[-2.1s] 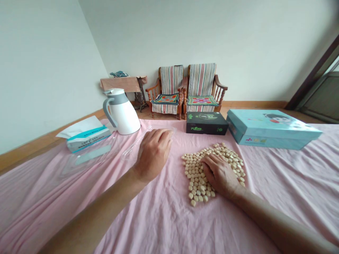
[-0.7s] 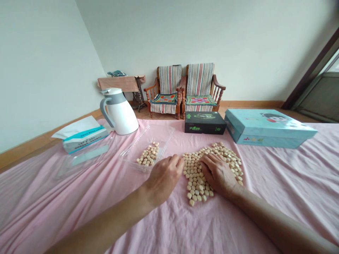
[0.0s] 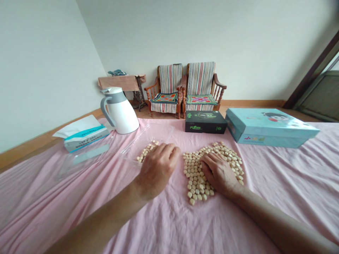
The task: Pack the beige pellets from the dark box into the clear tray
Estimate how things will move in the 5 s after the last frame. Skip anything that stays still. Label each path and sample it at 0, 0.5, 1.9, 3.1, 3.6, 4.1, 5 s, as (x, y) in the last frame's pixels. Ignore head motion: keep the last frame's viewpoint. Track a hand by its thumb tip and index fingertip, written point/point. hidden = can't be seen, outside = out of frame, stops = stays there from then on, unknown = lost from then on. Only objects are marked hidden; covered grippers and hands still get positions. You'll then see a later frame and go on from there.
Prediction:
left hand: (173, 156)/(177, 154) (186, 178)/(189, 179) (186, 179)/(188, 182) (185, 172)/(189, 173) (173, 150)/(176, 148) (185, 169)/(188, 171) (185, 166)/(192, 162)

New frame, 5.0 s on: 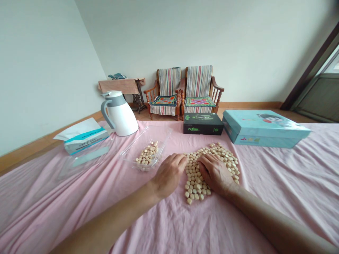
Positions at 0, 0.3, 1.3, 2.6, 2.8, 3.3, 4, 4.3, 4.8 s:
left hand: (183, 166)/(189, 163) (180, 166)/(186, 165) (191, 198)/(194, 192) (190, 199)/(193, 193) (190, 199)/(193, 193) (189, 198)/(194, 193) (186, 197)/(183, 190) (186, 197)/(183, 191) (181, 195)/(183, 193)

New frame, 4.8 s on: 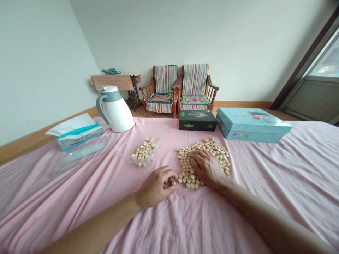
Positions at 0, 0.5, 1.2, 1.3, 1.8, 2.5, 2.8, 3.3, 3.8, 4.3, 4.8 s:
left hand: (176, 186)/(178, 184) (171, 188)/(175, 185) (149, 135)/(150, 128) (157, 145)/(161, 140) (179, 159)/(182, 160) (160, 140)/(164, 137) (180, 184)/(181, 183) (160, 144)/(162, 146) (174, 156)/(181, 154) (172, 148)/(175, 150) (178, 155)/(182, 157)

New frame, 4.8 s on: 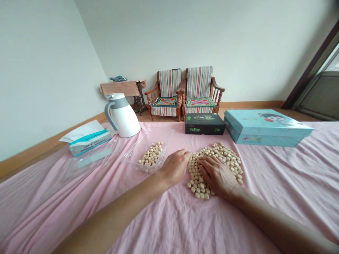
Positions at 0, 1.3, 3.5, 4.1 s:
beige pellet: hidden hidden (184, 184) (163, 147)
left hand: (186, 161)/(190, 163) (185, 154)/(190, 155) (182, 185)/(189, 186) (162, 151)/(164, 148)

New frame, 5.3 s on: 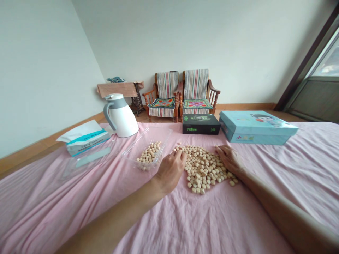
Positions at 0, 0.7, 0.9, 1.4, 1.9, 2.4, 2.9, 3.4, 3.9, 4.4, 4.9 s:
left hand: (178, 160)/(182, 160) (178, 164)/(182, 166) (178, 164)/(182, 165) (168, 144)/(171, 142) (175, 161)/(179, 162) (171, 144)/(174, 142) (175, 159)/(179, 159) (168, 140)/(170, 139) (177, 162)/(183, 163) (180, 157)/(183, 157) (147, 137)/(150, 134)

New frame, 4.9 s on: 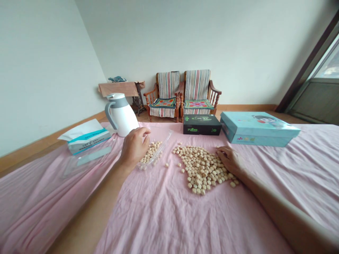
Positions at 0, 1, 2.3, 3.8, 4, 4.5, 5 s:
clear plastic tray: (151, 150) (164, 155) stops
left hand: (147, 137)/(150, 134) (152, 151)/(151, 147) (145, 147)/(145, 139) (152, 154)/(154, 142) (152, 153)/(154, 142) (153, 153)/(154, 142) (153, 152)/(158, 154)
right hand: (218, 152)/(215, 153) (218, 152)/(215, 153) (186, 138)/(183, 137) (194, 157)/(191, 158) (196, 154)/(192, 155) (187, 139)/(183, 139) (192, 154)/(188, 155)

